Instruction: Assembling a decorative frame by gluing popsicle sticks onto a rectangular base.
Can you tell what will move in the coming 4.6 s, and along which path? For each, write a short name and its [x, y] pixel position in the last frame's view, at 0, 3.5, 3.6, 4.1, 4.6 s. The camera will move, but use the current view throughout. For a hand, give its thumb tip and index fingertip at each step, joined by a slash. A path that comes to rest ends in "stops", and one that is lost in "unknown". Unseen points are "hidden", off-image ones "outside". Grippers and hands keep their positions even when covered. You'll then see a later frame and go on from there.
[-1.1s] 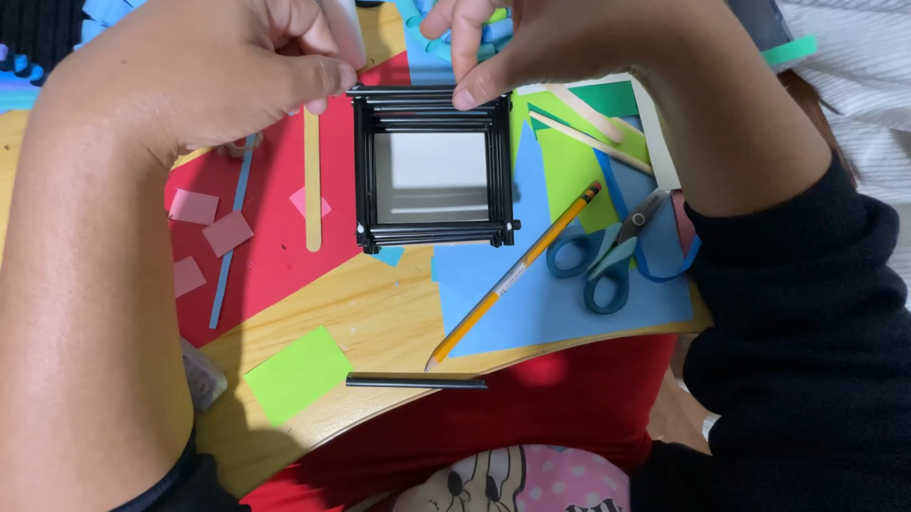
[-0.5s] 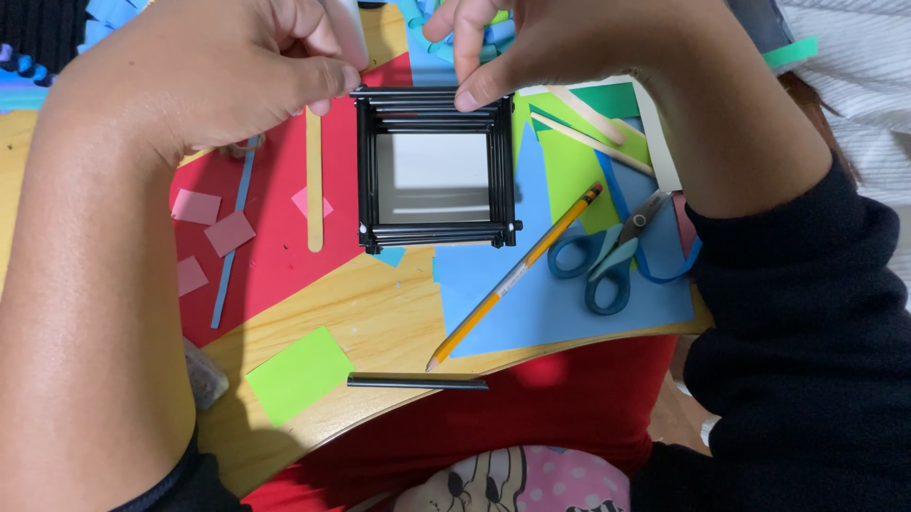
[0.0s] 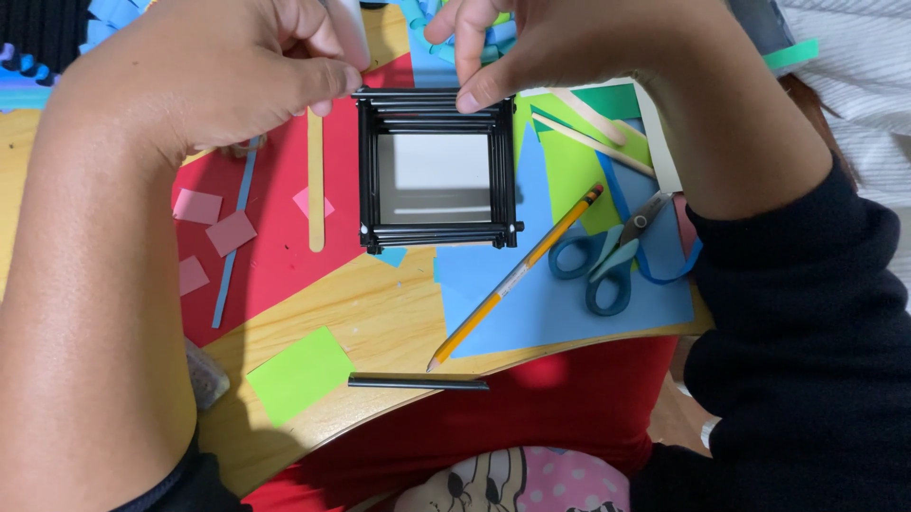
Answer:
black rolled paper stick: [419, 383] [463, 220] stops
left hand: [338, 73]/[338, 106] [384, 221]/[408, 232] [382, 219]/[410, 229] [386, 216]/[406, 225] [392, 217]/[403, 229]
right hand: [454, 104]/[468, 102] outside [802, 500]/[859, 434] [527, 201]/[519, 197] [562, 209]/[551, 210]

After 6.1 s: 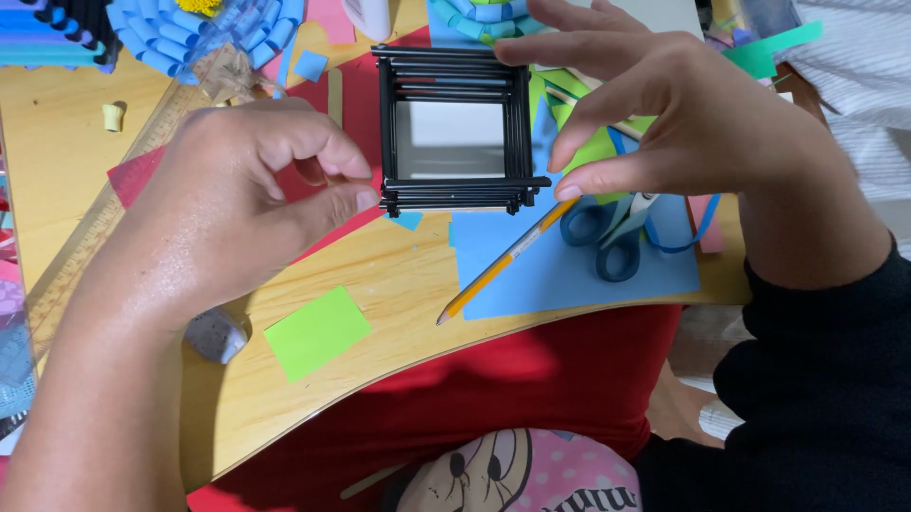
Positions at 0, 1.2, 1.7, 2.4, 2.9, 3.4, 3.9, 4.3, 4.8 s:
yellowish wooden popsicle stick: [335, 102] [335, 102] [335, 102] [335, 102] [335, 102] [333, 132] [321, 113] [261, 78] [216, 139]
pale wooden popsicle stick: [595, 72] [595, 72] [595, 72] [595, 72] [595, 72] [595, 72] [600, 49] [655, 10] outside
left hand: [369, 192]/[364, 196] [374, 174]/[359, 186] [375, 169]/[361, 184] [342, 140]/[328, 157] [333, 172]/[299, 188] [337, 167]/[296, 202] [309, 165]/[296, 191] [239, 137]/[217, 142] [177, 90]/[211, 98]
right hand: [569, 192]/[554, 173] [562, 192]/[551, 182] [566, 187]/[555, 178] [569, 117]/[567, 115] [589, 28]/[587, 8] [588, 97]/[595, 65] [598, 71]/[588, 57] [636, 35]/[620, 19] outside

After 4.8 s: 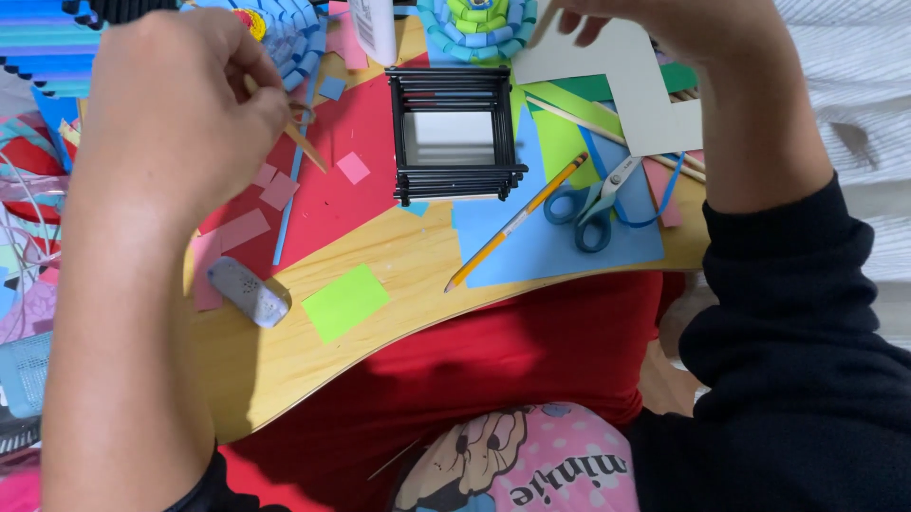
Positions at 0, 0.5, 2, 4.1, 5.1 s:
yellowish wooden popsicle stick: [289, 128] [321, 119] [342, 108] outside [431, 10]
pale wooden popsicle stick: [545, 20] [461, 53] [392, 116] outside outside
left hand: [246, 101]/[270, 107] [328, 95]/[314, 105] [369, 86]/[318, 101] outside [414, 11]/[407, 20]
right hand: [559, 21]/[545, 13] [467, 79]/[462, 67] [437, 110]/[428, 96] outside [430, 16]/[447, 40]

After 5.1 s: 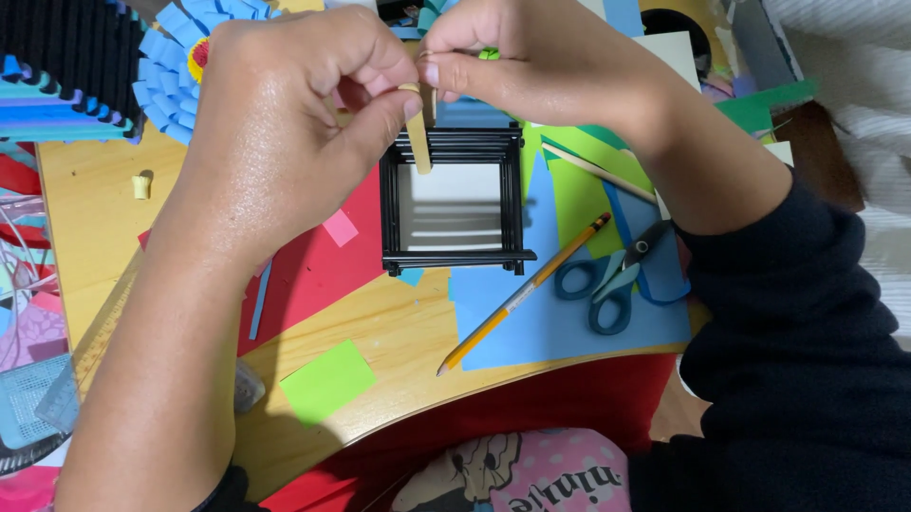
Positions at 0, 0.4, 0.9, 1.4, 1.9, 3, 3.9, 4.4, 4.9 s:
yellowish wooden popsicle stick: [417, 131] [418, 129] [424, 127] [424, 124] [418, 125] [418, 126] [496, 128] stops
left hand: [406, 90]/[395, 109] [404, 87]/[396, 109] [406, 90]/[403, 103] [400, 91]/[399, 100] [396, 93]/[395, 106] [394, 93]/[387, 105] [488, 95]/[491, 93] stops
right hand: [430, 76]/[451, 100] [430, 73]/[448, 103] [438, 90]/[464, 118] [441, 100]/[480, 122] [431, 103]/[490, 116] [432, 108]/[502, 111] [499, 82]/[569, 94] [493, 97]/[578, 97] [497, 99]/[574, 99]

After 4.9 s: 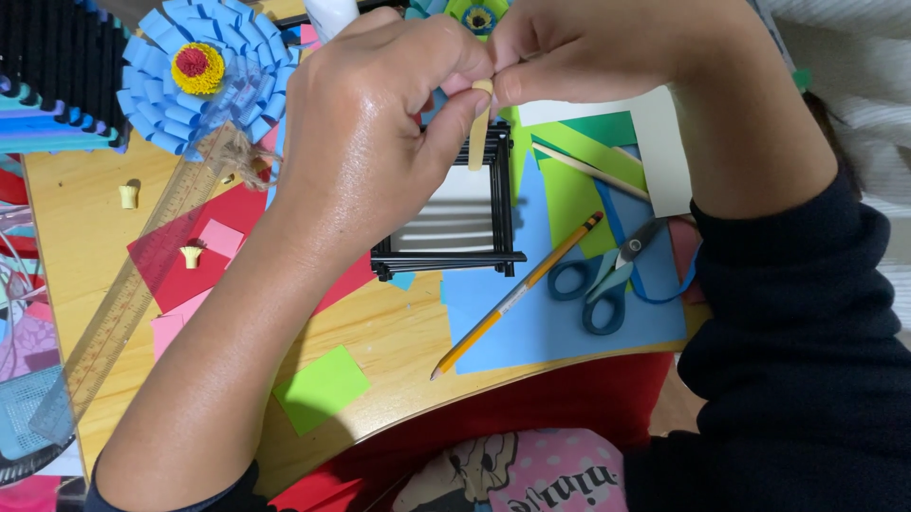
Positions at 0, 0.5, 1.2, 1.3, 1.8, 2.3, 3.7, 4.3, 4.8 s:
yellowish wooden popsicle stick: [480, 125] [478, 127] [478, 127] [477, 127] [478, 127] [479, 128] [469, 159] [467, 175] [469, 179]
left hand: [465, 94]/[472, 89] [465, 94]/[458, 98] [464, 85]/[458, 104] [465, 84]/[459, 99] [466, 83]/[461, 100] [469, 82]/[447, 105] [444, 112]/[463, 101] [443, 132]/[461, 136] [455, 147]/[465, 151]
right hand: [483, 99]/[560, 97] [481, 102]/[570, 87] [494, 116]/[547, 104] [495, 117]/[548, 104] [490, 122]/[544, 112] [493, 114]/[552, 108] unknown

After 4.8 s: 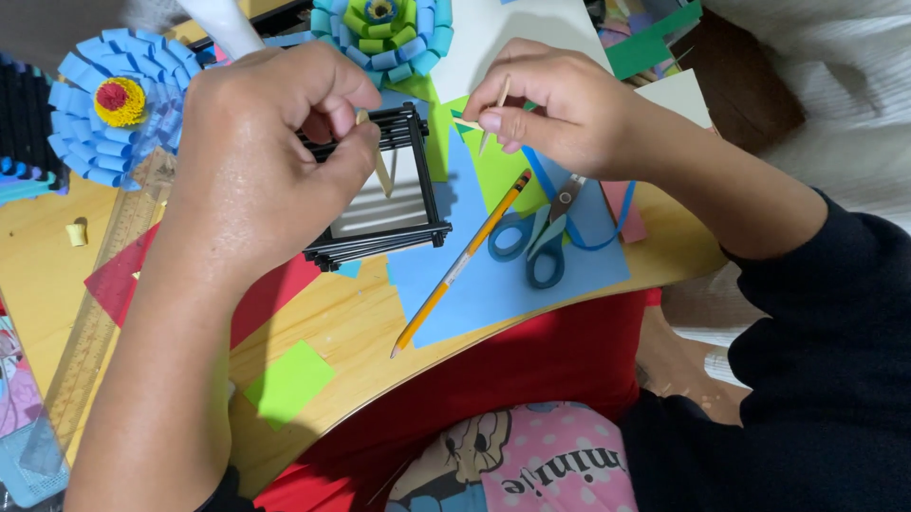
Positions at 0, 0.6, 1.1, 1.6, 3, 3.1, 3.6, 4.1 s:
yellowish wooden popsicle stick: [376, 154] [381, 155] [404, 160] [406, 155] [282, 128] [229, 131] [221, 185] [233, 196]
pale wooden popsicle stick: [494, 115] [474, 137] [443, 150] [440, 146] [459, 89] [420, 97] [319, 172] [321, 171]
left hand: [357, 126]/[362, 127] [386, 132]/[370, 134] [412, 143]/[391, 146] [420, 144]/[398, 153] [259, 76]/[197, 113] [212, 88]/[151, 123] [216, 156]/[169, 180] [237, 166]/[178, 194]
right hand: [487, 119]/[470, 122] [466, 151]/[471, 133] [436, 176]/[436, 152] [428, 180]/[432, 150] [454, 121]/[452, 91] [433, 124]/[419, 88] [324, 191]/[314, 167] [326, 189]/[318, 168]

